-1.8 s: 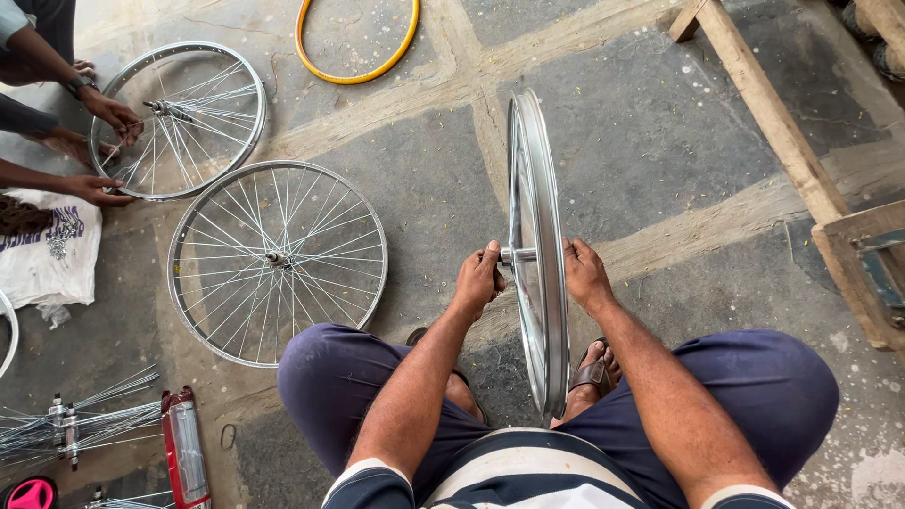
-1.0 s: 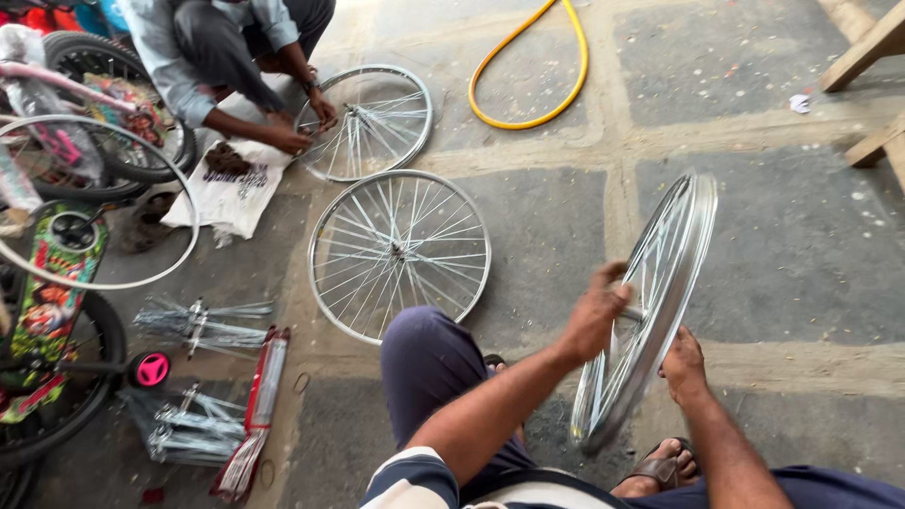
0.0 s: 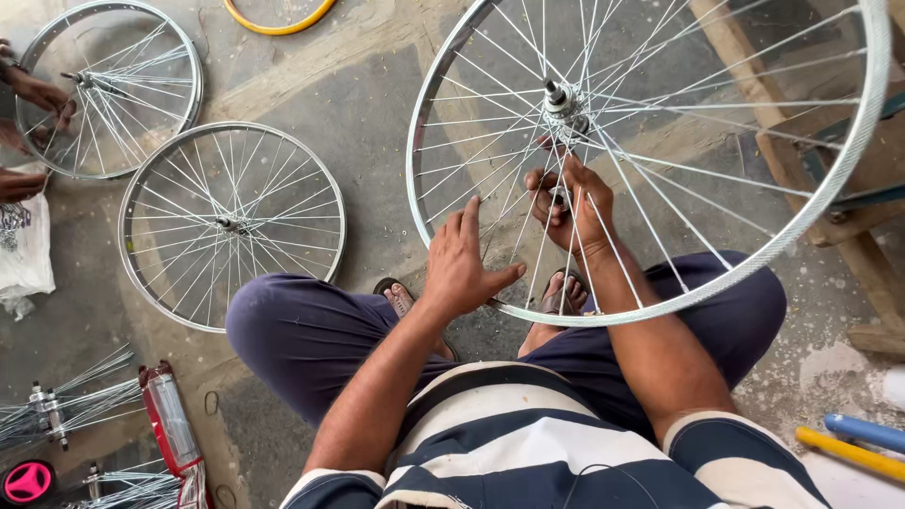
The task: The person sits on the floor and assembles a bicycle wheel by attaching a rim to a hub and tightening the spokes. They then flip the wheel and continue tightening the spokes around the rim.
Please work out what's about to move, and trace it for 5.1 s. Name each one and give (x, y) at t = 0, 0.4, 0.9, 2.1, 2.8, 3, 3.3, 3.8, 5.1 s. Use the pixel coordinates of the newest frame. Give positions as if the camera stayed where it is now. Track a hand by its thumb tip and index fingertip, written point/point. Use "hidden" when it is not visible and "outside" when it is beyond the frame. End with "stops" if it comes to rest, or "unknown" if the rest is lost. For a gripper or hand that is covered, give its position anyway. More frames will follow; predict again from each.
silver spoked bicycle wheel: (601, 120) (591, 131) (584, 163) (558, 40) stops
silver spoked bicycle wheel: (232, 226) (232, 226) (232, 226) (207, 239) (200, 198) (250, 176) (346, 136) (457, 200) (477, 190)
left hand: (521, 273)/(471, 198) (526, 277)/(478, 210) (186, 264)/(177, 255) (245, 291)/(266, 306) (168, 220)/(167, 226) (169, 149)/(189, 160) (267, 121)/(285, 137) (413, 186)/(417, 181) (438, 189)/(445, 199)
right hand: (576, 162)/(543, 144) (573, 172)/(542, 154) (569, 184)/(584, 190) (526, 86)/(532, 68) (490, 125)/(488, 99) (479, 112)/(477, 83) (471, 94)/(475, 62) (548, 112)/(552, 90) (550, 120)/(546, 120)

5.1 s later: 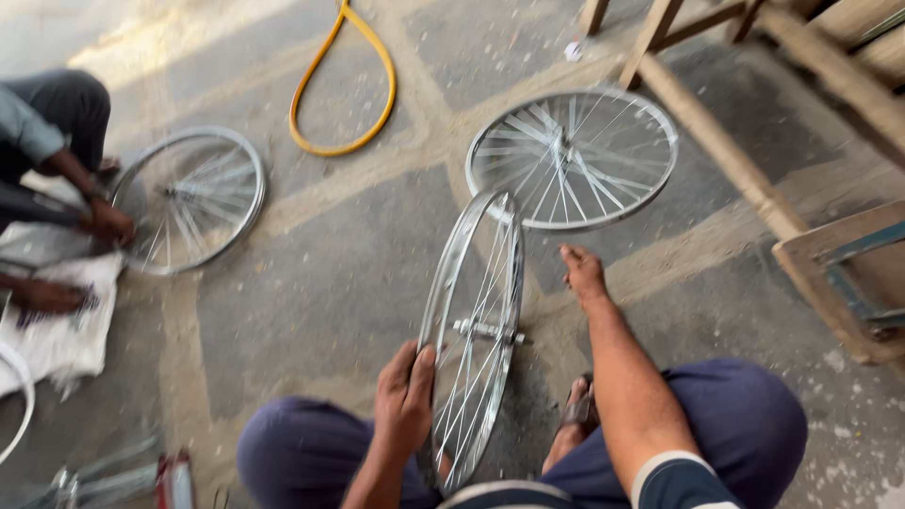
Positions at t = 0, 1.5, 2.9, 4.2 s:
silver spoked bicycle wheel: (477, 334) (519, 299) (454, 353) (458, 350)
small round metal spoke wrench: hidden hidden (421, 366) (383, 397)
left hand: (429, 349)/(439, 354) (488, 398)/(474, 340) (389, 318)/(373, 295) (383, 312)/(375, 303)
right hand: (562, 243)/(559, 241) (578, 256)/(565, 273) (423, 364)/(426, 362) (389, 397)/(382, 390)

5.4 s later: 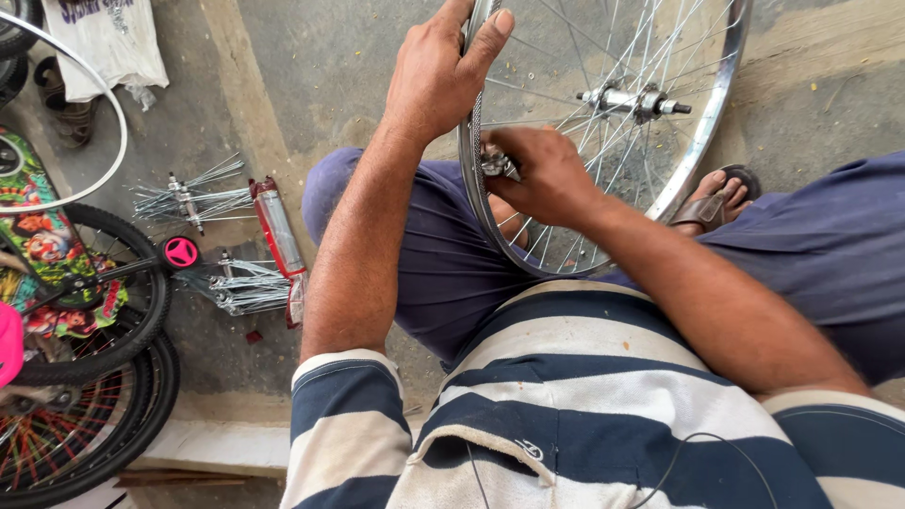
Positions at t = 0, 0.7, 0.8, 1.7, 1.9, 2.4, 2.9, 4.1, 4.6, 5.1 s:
small round metal spoke wrench: (495, 163) (498, 166) (495, 165) (488, 168) (484, 157) (513, 153) (502, 160) stops
left hand: (507, 19)/(485, 10) outside/(469, 43) outside/(470, 43) (486, 1)/(467, 21) outside/(470, 8) (502, 59)/(466, 79) (502, 24)/(490, 44) (505, 19)/(476, 57) (502, 26)/(475, 60) outside/(477, 0)
right hand: (499, 183)/(494, 140) (487, 178)/(491, 148) (487, 183)/(482, 141) (487, 187)/(482, 154) (484, 178)/(487, 160) (512, 173)/(517, 153) (492, 174)/(496, 145) (497, 180)/(495, 141) (495, 172)/(492, 157) (503, 179)/(501, 161)

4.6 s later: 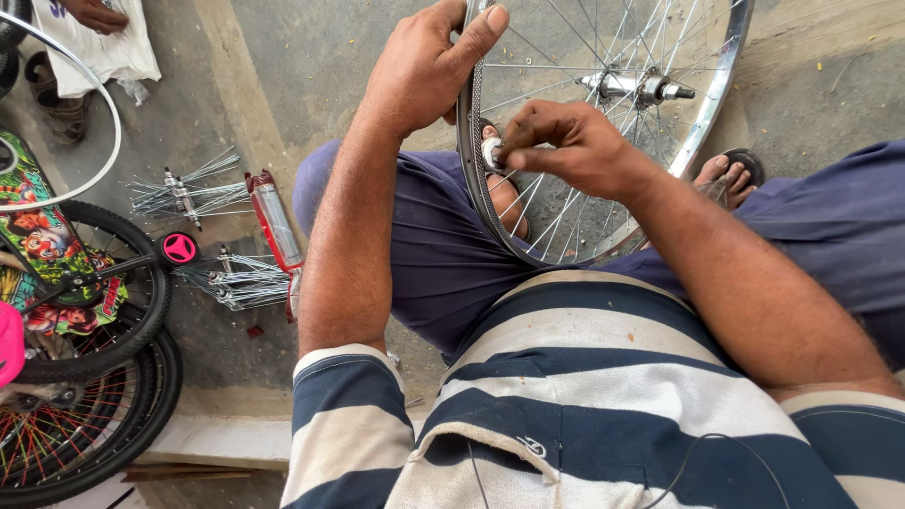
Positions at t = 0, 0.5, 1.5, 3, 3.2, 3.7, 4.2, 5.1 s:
left hand: (501, 13)/(474, 50) outside (499, 41)/(469, 62) (503, 39)/(472, 59) (504, 39)/(475, 58) (504, 34)/(468, 60) outside (495, 48)/(469, 58)

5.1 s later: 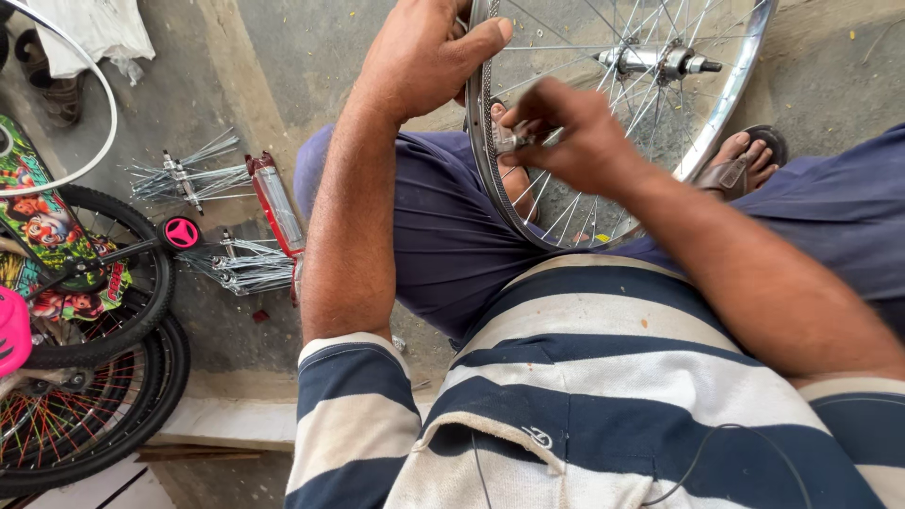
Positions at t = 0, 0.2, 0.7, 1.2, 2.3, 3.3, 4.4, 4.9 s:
small round metal spoke wrench: (509, 141) (504, 143) (503, 143) (505, 148) (504, 144) (492, 151) (499, 135) (506, 138)
right hand: (503, 153)/(504, 124) (505, 166)/(502, 132) (502, 165)/(509, 137) (506, 166)/(508, 126) (503, 168)/(496, 132) (495, 158)/(492, 142) (500, 159)/(498, 131) (498, 156)/(502, 121)

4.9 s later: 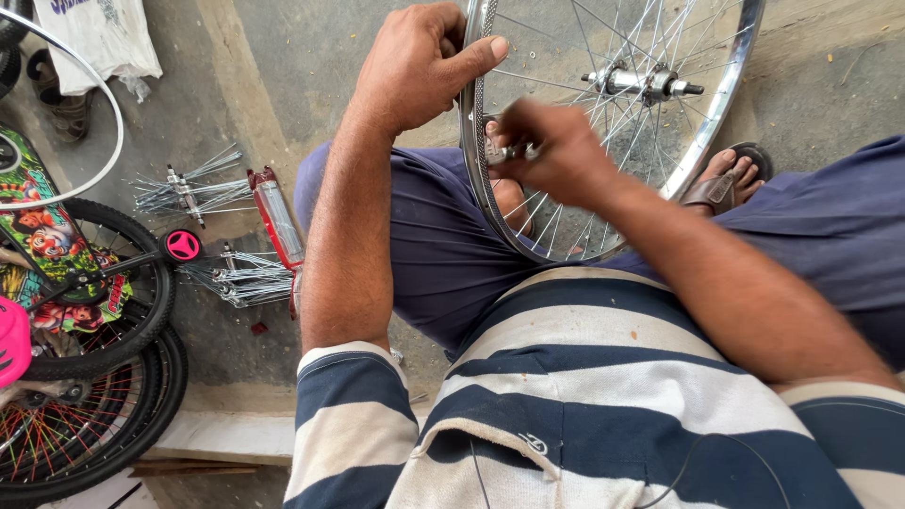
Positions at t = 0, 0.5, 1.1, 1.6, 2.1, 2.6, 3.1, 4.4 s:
left hand: (501, 43)/(465, 62) (502, 42)/(465, 61) (503, 45)/(466, 62) outside (495, 65)/(466, 47) stops
right hand: (494, 170)/(497, 136) (499, 170)/(497, 136) (489, 173)/(494, 142) (499, 175)/(496, 157) (500, 162)/(492, 150) (501, 174)/(499, 161) (497, 178)/(502, 154) (491, 182)/(491, 145)

